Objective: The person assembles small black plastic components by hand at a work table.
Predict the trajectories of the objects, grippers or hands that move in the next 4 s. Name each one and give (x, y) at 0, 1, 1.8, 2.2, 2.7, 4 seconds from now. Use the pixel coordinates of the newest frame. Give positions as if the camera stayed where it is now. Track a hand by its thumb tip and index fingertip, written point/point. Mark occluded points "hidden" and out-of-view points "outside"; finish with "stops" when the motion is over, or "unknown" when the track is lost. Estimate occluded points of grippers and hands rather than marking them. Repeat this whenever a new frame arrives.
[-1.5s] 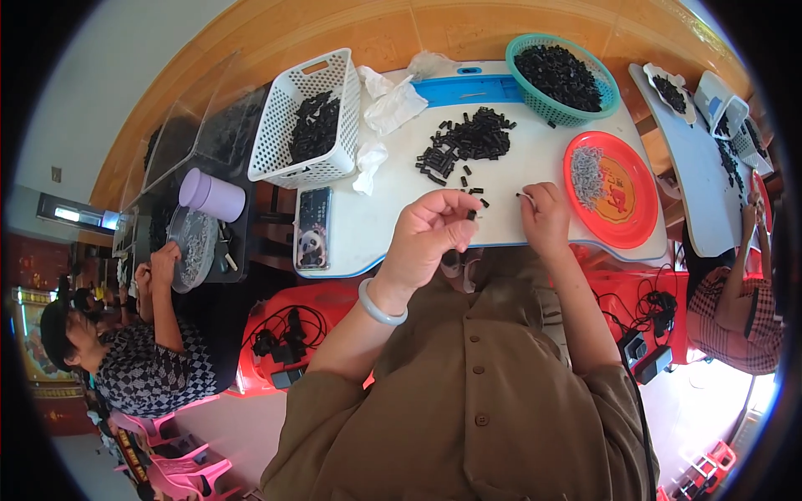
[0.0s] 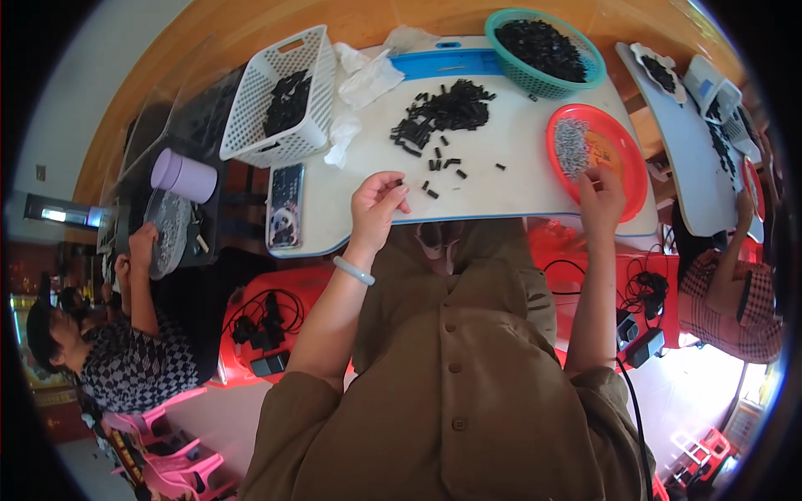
black plastic tube: (399, 183) (455, 236) (462, 292) (465, 335) (457, 330) (424, 277)
small metal spring: hidden hidden hidden (485, 325) (459, 329) hidden
left hand: (401, 190)/(402, 179) (456, 240)/(455, 229) (483, 317)/(484, 313) (471, 349)/(448, 308) (458, 345)/(441, 303) (421, 287)/(418, 263)
right hand: (583, 179)/(585, 178) (479, 240)/(479, 239) (494, 311)/(484, 309) (487, 330)/(485, 316) (468, 329)/(463, 315) (505, 209)/(501, 206)

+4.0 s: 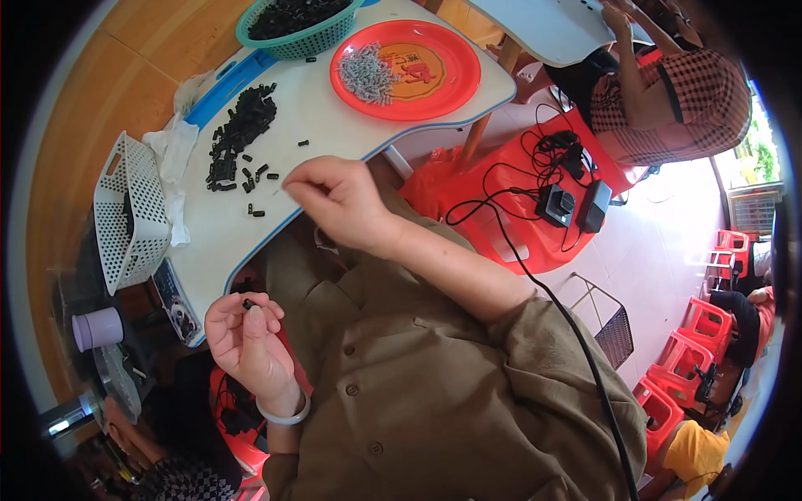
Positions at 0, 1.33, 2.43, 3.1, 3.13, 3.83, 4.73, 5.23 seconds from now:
black plastic tube: (248, 304) (262, 277) hidden (278, 244) (281, 245) (293, 258) (301, 254) (303, 254)
black camera cable: (551, 298) (553, 296) (488, 229) stops
left hand: (252, 315)/(235, 297) (267, 285)/(252, 270) unknown
right hand: (291, 187)/(289, 187) (509, 271)/(517, 269) (513, 279)/(523, 282) (527, 278)/(536, 269) (530, 264)/(541, 250) (545, 214)/(574, 198) (548, 217)/(573, 200) (549, 222)/(572, 200)

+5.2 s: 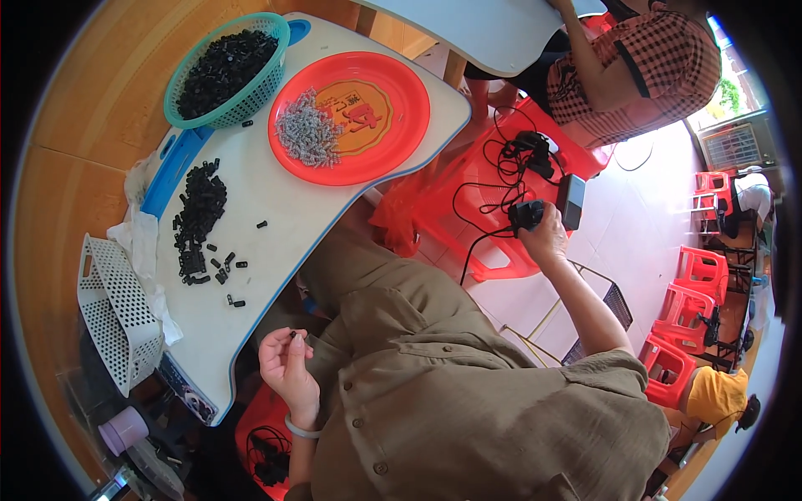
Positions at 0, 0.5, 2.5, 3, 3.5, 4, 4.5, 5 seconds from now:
right hand: (525, 233)/(545, 206) (527, 234)/(546, 208) (535, 236)/(541, 207) (538, 235)/(539, 204) (539, 234)/(539, 203) (540, 234)/(537, 203) (541, 235)/(542, 199) (403, 254)/(394, 246)

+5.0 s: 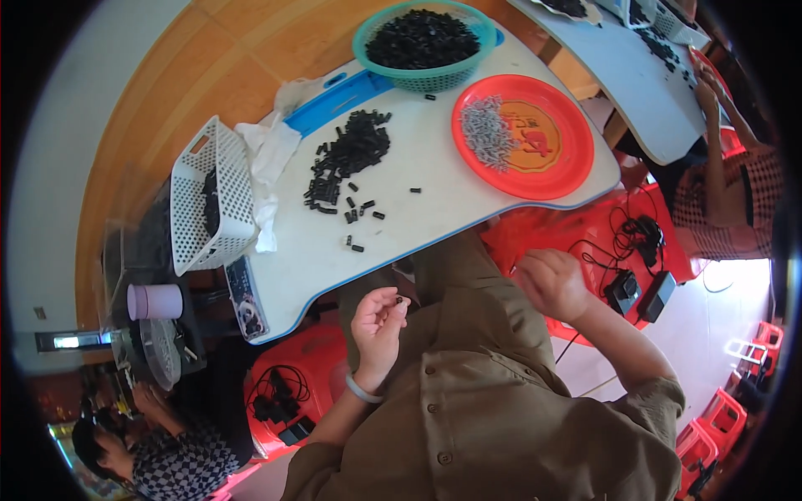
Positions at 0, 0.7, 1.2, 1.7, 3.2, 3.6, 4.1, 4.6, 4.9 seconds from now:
black plastic tube: (399, 301) (371, 366) (377, 380) (379, 352) (384, 365) (386, 361) (385, 352) hidden hidden
small black plastic plunger: (415, 190) (415, 189) (429, 188) (399, 304) hidden (384, 360) hidden hidden hidden
left hand: (400, 305)/(392, 292) (381, 388)/(353, 333) (396, 401)/(364, 367) (394, 373)/(363, 344) (402, 369)/(367, 347) (397, 369)/(366, 347) (396, 354)/(370, 348) (401, 349)/(377, 345) (402, 347)/(375, 339)
right hand: (528, 275)/(526, 265) (423, 196)/(421, 188) (435, 193)/(433, 189) (411, 306)/(398, 290) (404, 359)/(380, 365) (397, 375)/(373, 343) (387, 355)/(396, 359) (388, 353)/(398, 354) (395, 346)/(398, 346)

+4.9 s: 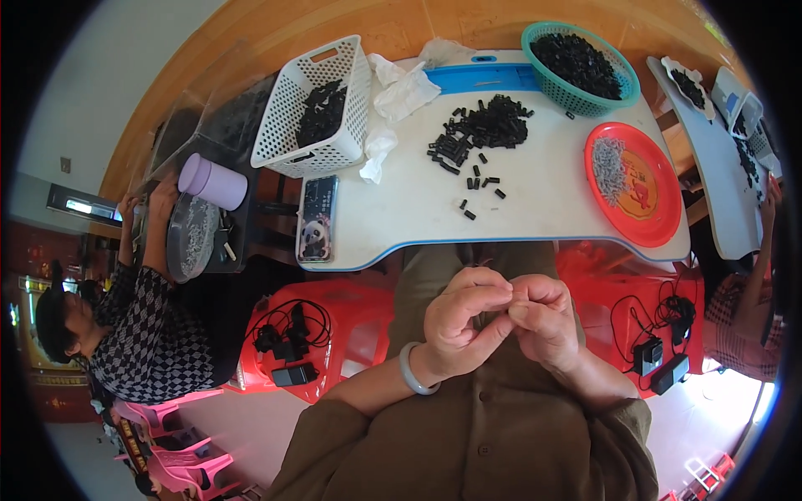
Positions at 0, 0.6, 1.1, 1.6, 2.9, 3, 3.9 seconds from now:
black plastic tube: (500, 193) (498, 193) (501, 199) (511, 268) (503, 274) (509, 279) hidden
left hand: (514, 317)/(508, 298) (306, 118)/(296, 109) (478, 225)/(472, 203) (512, 278)/(512, 259) (501, 281)/(504, 269) (506, 287)/(509, 276) unknown
right hand: (516, 312)/(519, 313) (510, 198)/(514, 184) (505, 207)/(504, 205) (521, 263)/(505, 262) (616, 206)/(619, 200) stops

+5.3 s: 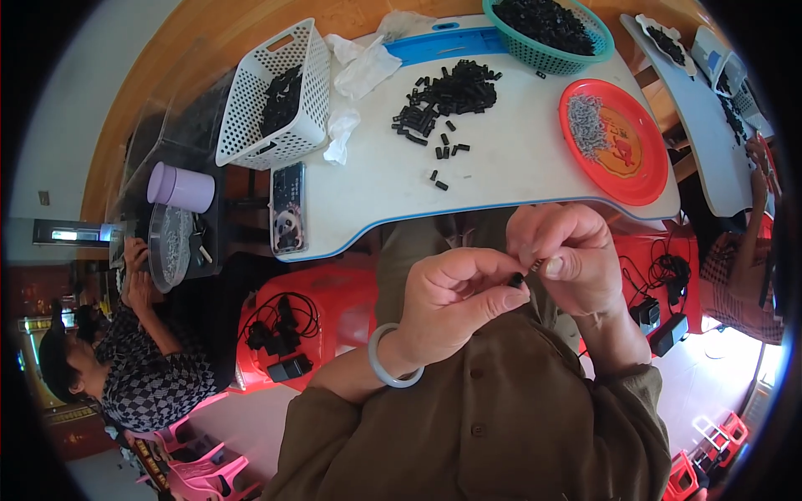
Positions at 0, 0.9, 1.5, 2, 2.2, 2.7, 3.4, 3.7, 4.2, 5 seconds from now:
black plastic tube: (515, 281) (499, 290) (478, 291) (469, 272) (461, 267) (443, 262) (460, 303) (456, 296) (449, 303) (454, 303)
small black plastic plunger: (434, 174) (434, 174) (434, 174) (431, 170) (432, 165) (459, 206) (459, 302) (453, 295) (452, 303) (456, 302)
left hand: (515, 301)/(518, 275) (493, 306)/(508, 280) (472, 307)/(486, 293) (468, 286)/(477, 273) (461, 281)/(470, 268) (437, 276)/(456, 258) (455, 315)/(473, 297) (453, 307)/(467, 293) (452, 311)/(466, 303) (455, 309)/(462, 316)
right hand: (547, 274)/(543, 258) (512, 293)/(496, 282) (450, 174)/(439, 170) (448, 174)/(437, 171) (443, 167)/(437, 167) (469, 209)/(457, 191) (486, 296)/(467, 287) (477, 293)/(459, 287) (467, 304)/(449, 299) (467, 311)/(453, 297)

